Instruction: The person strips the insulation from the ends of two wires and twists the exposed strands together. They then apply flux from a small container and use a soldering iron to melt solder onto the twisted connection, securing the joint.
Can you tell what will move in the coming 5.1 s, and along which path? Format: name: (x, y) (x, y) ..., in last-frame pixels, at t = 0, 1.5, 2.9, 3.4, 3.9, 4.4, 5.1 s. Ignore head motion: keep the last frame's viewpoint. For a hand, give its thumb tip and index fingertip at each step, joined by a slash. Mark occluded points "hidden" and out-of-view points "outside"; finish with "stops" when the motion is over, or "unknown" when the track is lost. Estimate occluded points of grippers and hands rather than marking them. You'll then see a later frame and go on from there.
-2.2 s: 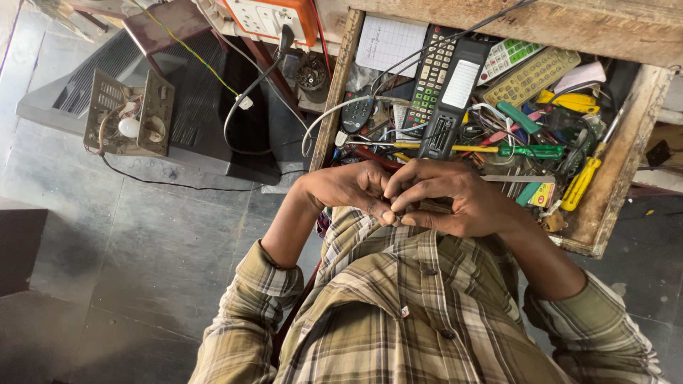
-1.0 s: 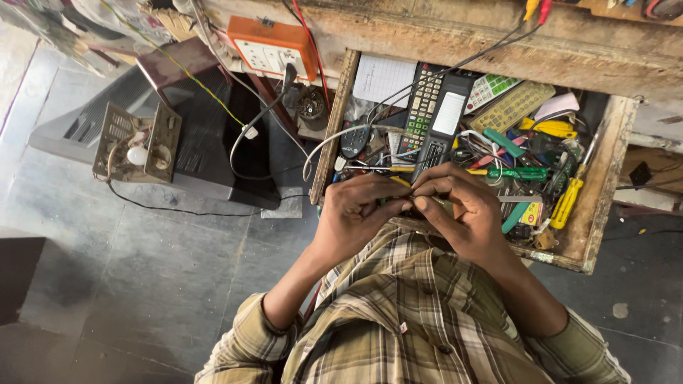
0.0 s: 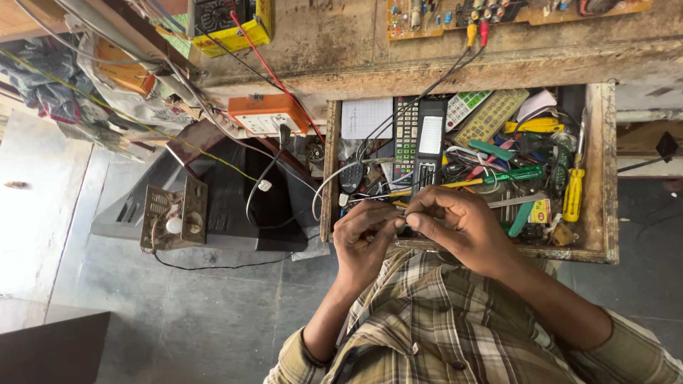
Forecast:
right hand: (413, 221)/(406, 219) (412, 211)/(409, 198) (404, 216)/(401, 205) (406, 213)/(404, 210) (414, 208)/(409, 219) (406, 217)/(407, 203) (408, 212)/(404, 219)

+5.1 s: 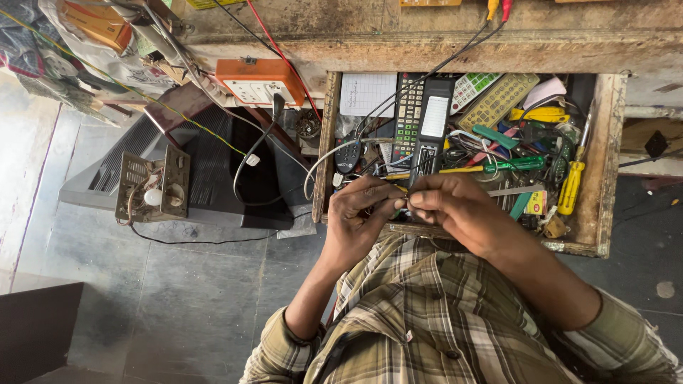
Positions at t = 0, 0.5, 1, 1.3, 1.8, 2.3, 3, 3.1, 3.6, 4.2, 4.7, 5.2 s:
thin black wires: (407, 199) (402, 192) (403, 195) (407, 198) (403, 194) (400, 193) (400, 195) (401, 195) (396, 192) (399, 192) (375, 198) (374, 201)
left hand: (397, 202)/(400, 192) (394, 200)/(396, 192) (398, 202)/(399, 192) (397, 202)/(400, 191) (394, 199)/(396, 189) (395, 201)/(398, 194) (391, 202)/(394, 192) (390, 200)/(393, 193) (388, 199)/(395, 198) (391, 200)/(394, 193) (364, 202)/(372, 201) (365, 206)/(373, 205)
right hand: (416, 197)/(410, 203) (415, 198)/(413, 183) (409, 198)/(410, 188) (416, 192)/(416, 198) (411, 198)/(417, 183) (405, 196)/(406, 188) (423, 191)/(413, 184) (415, 195)/(415, 180) (405, 198)/(405, 188) (414, 187)/(406, 196) (386, 202)/(385, 192) (382, 204)/(379, 198)

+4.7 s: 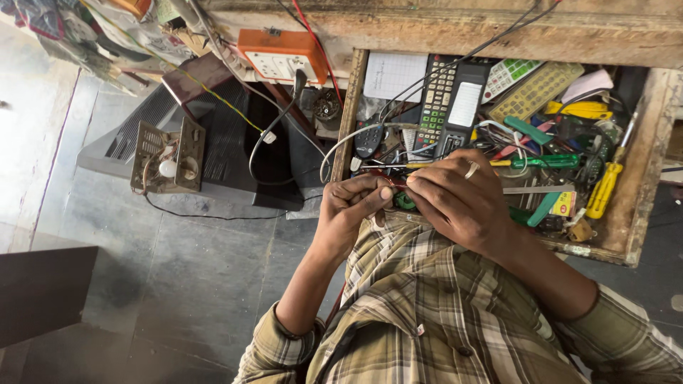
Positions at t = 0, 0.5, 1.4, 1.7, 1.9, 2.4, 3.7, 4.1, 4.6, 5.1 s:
thin black wires: (398, 187) (396, 190) (369, 222) (360, 220) (361, 219) (360, 218) (353, 231) (356, 222) (364, 218) (364, 222)
flat metal blade tool: (534, 190) (534, 190) (534, 190) (534, 190) (534, 190) (534, 190) (510, 198) (524, 180) (382, 200) (373, 201)
left hand: (386, 190)/(394, 190) (386, 194)/(395, 195) (357, 226)/(366, 227) (355, 224)/(366, 224) (355, 223)/(365, 222) (348, 214)/(355, 209) (334, 222)/(334, 217) (338, 217)/(339, 211) (349, 214)/(349, 206) (349, 213)/(349, 207)
right hand: (410, 192)/(411, 182) (404, 194)/(403, 187) (376, 218)/(371, 203) (370, 222)/(359, 210) (368, 222)/(365, 213) (363, 211)/(347, 195) (535, 185)/(532, 179) (525, 187)/(525, 182) (380, 218)/(370, 201) (374, 222)/(358, 206)

